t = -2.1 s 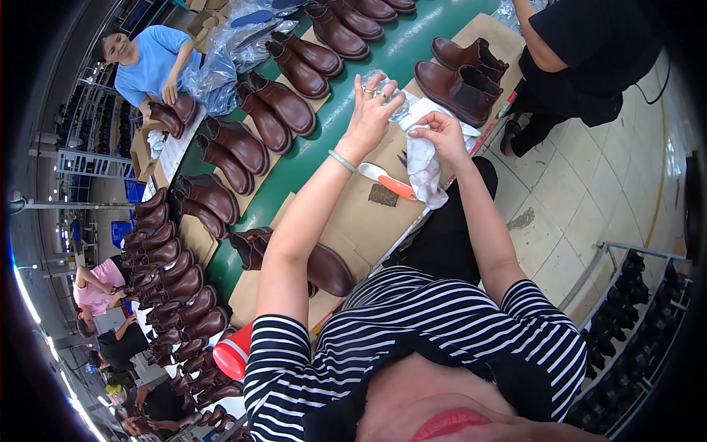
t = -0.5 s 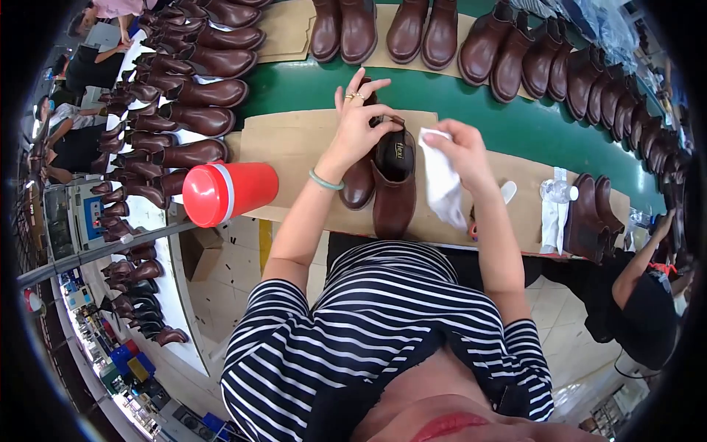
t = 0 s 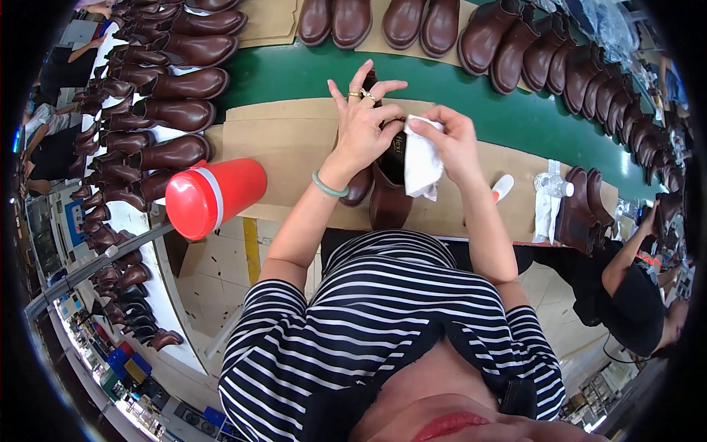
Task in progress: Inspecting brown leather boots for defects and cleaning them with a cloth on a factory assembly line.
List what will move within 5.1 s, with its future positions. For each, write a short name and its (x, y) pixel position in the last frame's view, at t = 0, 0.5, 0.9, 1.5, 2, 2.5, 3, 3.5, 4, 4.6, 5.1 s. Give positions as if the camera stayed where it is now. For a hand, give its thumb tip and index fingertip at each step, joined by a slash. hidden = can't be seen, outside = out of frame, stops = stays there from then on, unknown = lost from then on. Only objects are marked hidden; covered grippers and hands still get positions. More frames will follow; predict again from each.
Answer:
white cleaning cloth: (422, 160) (433, 162) (422, 161) (423, 112) (398, 105) (404, 105) (470, 151) (435, 164) (417, 150) (455, 151) (430, 118)
brown leather boot: (357, 179) (357, 179) (357, 179) (354, 149) (356, 154) (355, 153) (363, 109) (363, 109) (363, 109) (363, 109) (358, 151)
left hand: (403, 125)/(398, 125) (404, 125)/(397, 127) (400, 126)/(394, 125) (371, 88)/(371, 69) (368, 84)/(370, 79) (371, 81)/(372, 78) (392, 111)/(389, 102) (381, 135)/(366, 109) (380, 140)/(364, 106) (373, 121)/(359, 92) (360, 89)/(340, 65)
right hand: (414, 123)/(420, 125) (416, 123)/(422, 125) (407, 123)/(415, 125) (397, 72)/(399, 75) (374, 79)/(382, 79) (378, 77)/(385, 78) (464, 124)/(466, 126) (411, 135)/(411, 136) (389, 134)/(392, 129) (440, 134)/(441, 134) (403, 97)/(402, 93)

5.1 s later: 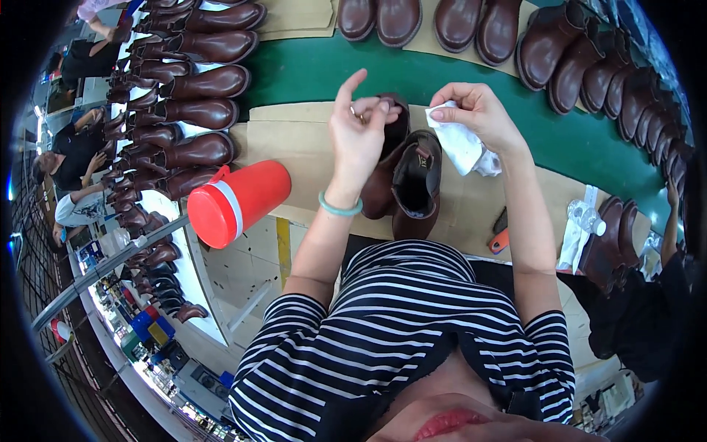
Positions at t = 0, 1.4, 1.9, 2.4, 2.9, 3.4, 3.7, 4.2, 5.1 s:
white cleaning cloth: (462, 143) (541, 246) (531, 236) (537, 232) (556, 234) (519, 238) (499, 250) (471, 261) (457, 271)
brown leather boot: (416, 186) (416, 186) (416, 186) (416, 186) (416, 186) (416, 186) (416, 186) (425, 183) (446, 175)
brown leather boot: (383, 166) (377, 160) (377, 160) (382, 156) (374, 146) (367, 151) (364, 150) (358, 142) (338, 173)
orange and white brush: (500, 240) (500, 240) (500, 240) (513, 227) (529, 212) (477, 203) (485, 211) stops
left hand: (385, 103)/(363, 73) (316, 124)/(329, 124) (344, 170)/(335, 133) (387, 177)/(351, 119) (394, 185)/(329, 153) (386, 178)/(328, 137) (361, 206)/(336, 175) (364, 202)/(353, 179) (331, 229)/(350, 222)
right hand: (433, 116)/(433, 109) (552, 220)/(547, 218) (532, 267)/(531, 262) (496, 225)/(512, 232) (525, 224)/(524, 217) (482, 227)/(497, 216) (447, 250)/(446, 248) (428, 240)/(434, 246) (466, 234)/(465, 245)

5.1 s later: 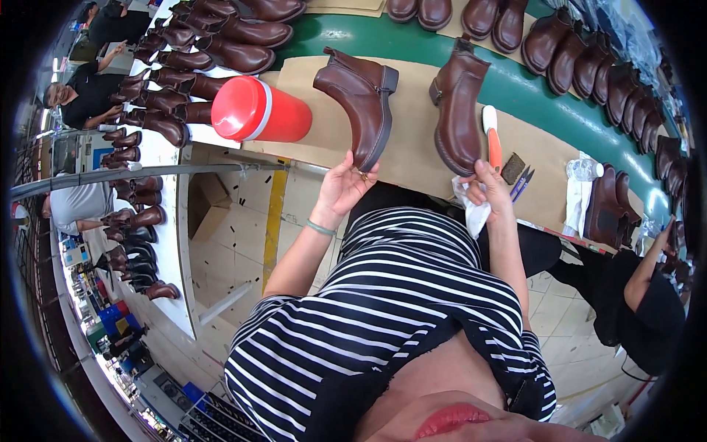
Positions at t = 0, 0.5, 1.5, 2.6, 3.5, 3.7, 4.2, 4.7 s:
white cleaning cloth: (473, 206) (475, 206) (469, 208) (493, 183) (498, 137) (499, 139) (490, 127) (483, 100)
brown leather boot: (458, 108) (476, 112) (463, 112) (455, 111) (455, 111) (455, 111) (457, 120) (459, 115)
orange and white brush: (492, 138) (492, 138) (492, 138) (512, 137) stops
left hand: (348, 152)/(367, 152) (339, 157)/(359, 156) (362, 151)/(331, 125) (437, 139)/(433, 105) (491, 130)/(490, 123) (459, 97)/(456, 85) (464, 97)/(469, 85) (462, 99)/(471, 86)
right hand: (479, 162)/(478, 177) (501, 171)/(485, 186) (452, 164)/(454, 172) (508, 172)/(508, 137) (507, 117)/(504, 117) (502, 106)/(499, 106) (479, 103)/(480, 107) (473, 98)/(480, 97)

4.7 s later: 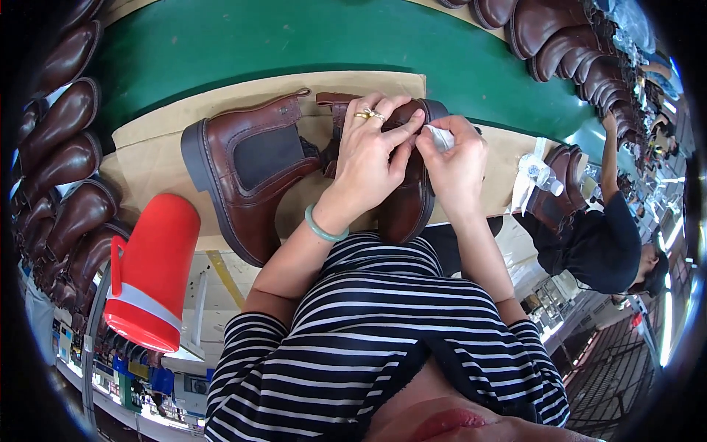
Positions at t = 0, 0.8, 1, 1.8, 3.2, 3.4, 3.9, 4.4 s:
white cleaning cloth: (441, 139) (442, 151) (439, 184) (433, 238) (427, 239) (423, 237) (439, 218) (465, 215)
brown leather boot: (402, 166) (404, 156) (405, 159) (391, 147) (400, 190) (400, 190) (401, 172) (427, 158)
brown leather boot: (245, 171) (245, 171) (245, 171) (249, 170) (321, 177) (339, 183) (363, 253) (409, 216)
left hand: (407, 141)/(424, 118) (406, 144)/(426, 117) (411, 139)/(426, 117) (276, 225)/(209, 213) (311, 209)/(299, 167) (322, 212)/(309, 170) outside unknown
right hand: (426, 136)/(436, 131) (425, 143)/(437, 140) (431, 178)/(438, 171) (421, 210)/(433, 178) (416, 211)/(430, 184) (403, 229)/(430, 208) (355, 230)/(347, 186) (385, 160)/(406, 135)

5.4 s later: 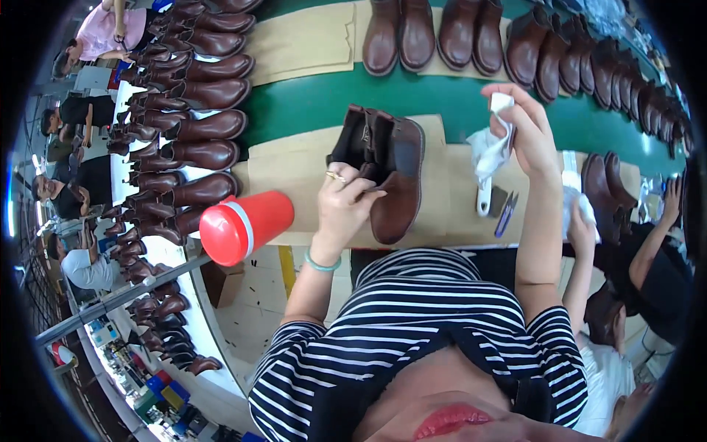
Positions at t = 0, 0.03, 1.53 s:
white cleaning cloth: (490, 141) (495, 154) (464, 195)
pair of brown leather boots: (381, 171) (387, 177) (406, 211)
left hand: (379, 192)/(372, 187) (384, 198)/(378, 192) (444, 153)/(443, 147)
right hand: (500, 108)/(484, 92) (503, 125)/(488, 107) (454, 148)/(455, 146)

